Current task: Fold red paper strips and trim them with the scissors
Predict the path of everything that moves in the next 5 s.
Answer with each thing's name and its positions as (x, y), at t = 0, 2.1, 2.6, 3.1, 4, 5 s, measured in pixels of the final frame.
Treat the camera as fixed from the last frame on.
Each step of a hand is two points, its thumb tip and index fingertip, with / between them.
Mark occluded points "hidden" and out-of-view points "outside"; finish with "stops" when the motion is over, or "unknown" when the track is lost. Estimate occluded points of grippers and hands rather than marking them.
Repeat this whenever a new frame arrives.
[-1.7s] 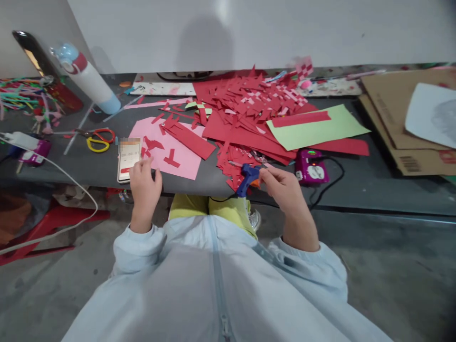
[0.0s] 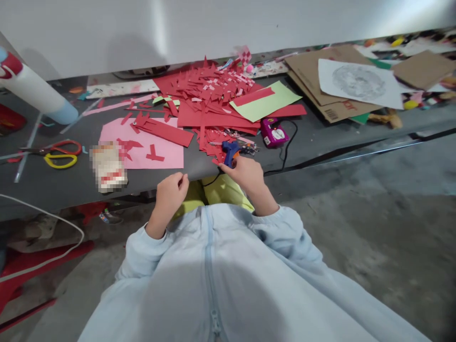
blue hot glue gun: (230, 150) hidden (228, 151) (230, 149) (243, 147) outside
left hand: (186, 176)/(182, 189) (150, 257)/(154, 259) (160, 251)/(161, 253) (141, 256)/(142, 259) (165, 249)/(164, 251) (190, 215)/(183, 219)

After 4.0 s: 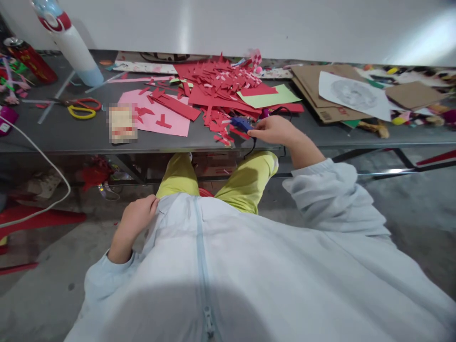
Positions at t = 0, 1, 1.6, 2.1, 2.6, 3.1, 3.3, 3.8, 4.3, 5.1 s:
blue hot glue gun: (242, 124) outside (353, 82) (322, 107) (299, 126) (297, 126) (299, 121) (298, 128) stops
left hand: (157, 202)/(155, 207) (184, 175)/(178, 182) (167, 182)/(163, 189) (178, 170)/(173, 178) (196, 153)/(190, 163) (212, 144)/(207, 153) (212, 142)/(210, 149) (179, 134)/(179, 143) (184, 147)/(195, 132) (170, 145)/(170, 136)
right hand: (248, 134)/(257, 139) outside (366, 101)/(400, 90) (327, 123)/(335, 119) (304, 134)/(310, 135) (306, 131)/(311, 133) (316, 123)/(308, 133) (238, 121)/(234, 129) (187, 147)/(186, 153) (187, 121)/(191, 118)

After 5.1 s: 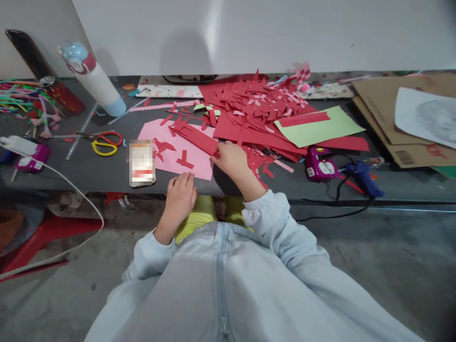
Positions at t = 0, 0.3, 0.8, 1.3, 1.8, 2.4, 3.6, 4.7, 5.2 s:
long red paper strip: (197, 139) (197, 138) (207, 155) (225, 180) (226, 181) (226, 181) (246, 174) (226, 183) (220, 183)
left hand: (194, 188)/(194, 175) (192, 186)/(195, 175) (192, 186)/(195, 177) (196, 193)/(201, 189) (194, 198)/(198, 194) (187, 196)/(188, 200) (207, 192)/(211, 200) (203, 194)/(206, 188) (202, 195)/(204, 192)
right hand: (214, 157)/(218, 152) (215, 152)/(215, 152) (231, 165)/(230, 170) (254, 189)/(250, 190) (273, 195)/(271, 195) (261, 191)/(261, 194) (234, 189)/(230, 198) (225, 178)/(235, 181) (231, 176)/(228, 174)

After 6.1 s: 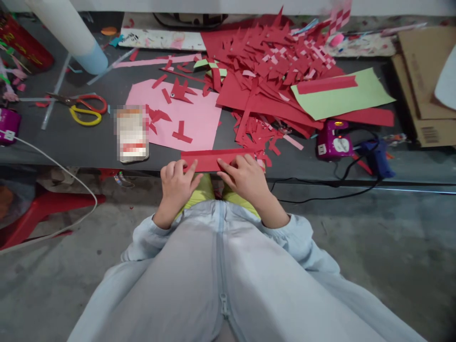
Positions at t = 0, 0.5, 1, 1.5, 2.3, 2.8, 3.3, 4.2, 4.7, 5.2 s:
long red paper strip: (219, 161) (219, 160) (219, 161) (219, 162) (219, 159) (218, 159) (218, 159) (205, 159) stops
left hand: (200, 174)/(194, 162) (205, 177)/(201, 161) (193, 170)/(180, 153) (197, 174)/(197, 165) (199, 181)/(203, 166) (208, 184)/(209, 165) (203, 184)/(203, 165) (202, 185)/(201, 165) stops
right hand: (219, 174)/(217, 161) (220, 173)/(217, 161) (219, 172)/(216, 161) (218, 174)/(218, 163) (219, 159)/(221, 160) (219, 159)/(223, 159) (219, 160)/(222, 160) (206, 159)/(209, 160) stops

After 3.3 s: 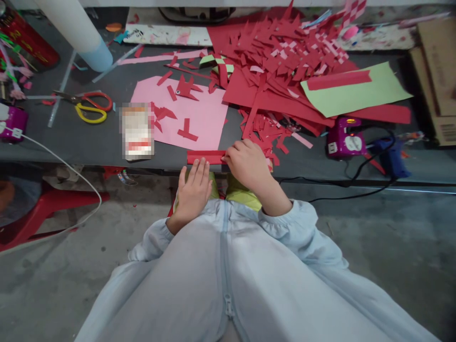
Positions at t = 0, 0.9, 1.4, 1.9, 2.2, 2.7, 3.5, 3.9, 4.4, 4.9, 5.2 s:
long red paper strip: (224, 157) (211, 157) (210, 156) (209, 156) (212, 157) (225, 156) stops
left hand: (208, 182)/(209, 163) (207, 183)/(206, 163) (207, 181)/(204, 161) (206, 181)/(203, 162) (207, 180)/(204, 160) (209, 179)/(208, 161) (221, 185)/(221, 159) (215, 183)/(213, 161) (215, 182)/(213, 161) (225, 178)/(224, 159) (227, 180)/(229, 157)
right hand: (225, 157)/(228, 158) (212, 157)/(214, 157) (211, 155)/(214, 156) (211, 156)/(215, 155) (212, 157)/(218, 155) (235, 157)/(243, 159) (235, 157)/(243, 159) (235, 156)/(243, 159) (246, 155)/(254, 159) (248, 154)/(255, 158) (245, 166)/(246, 152)

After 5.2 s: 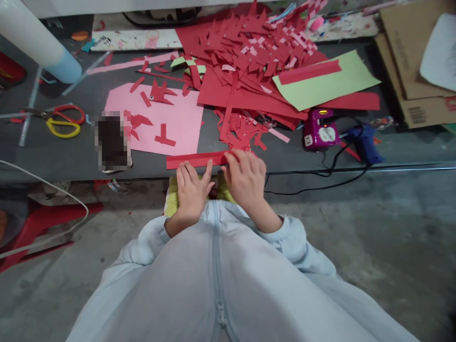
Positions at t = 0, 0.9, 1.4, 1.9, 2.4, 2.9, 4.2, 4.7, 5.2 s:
left hand: (210, 183)/(210, 161) (207, 184)/(206, 164) (206, 185)/(206, 165) (200, 186)/(198, 167) (200, 185)/(198, 167) (194, 185)/(188, 168) (191, 184)/(180, 169) (192, 186)/(190, 168) (199, 188)/(200, 166)
right hand: (225, 170)/(225, 155) (213, 184)/(217, 162) (213, 185)/(218, 163) (208, 186)/(206, 165) (206, 185)/(205, 164) (206, 184)/(205, 165) (212, 157)/(219, 157) stops

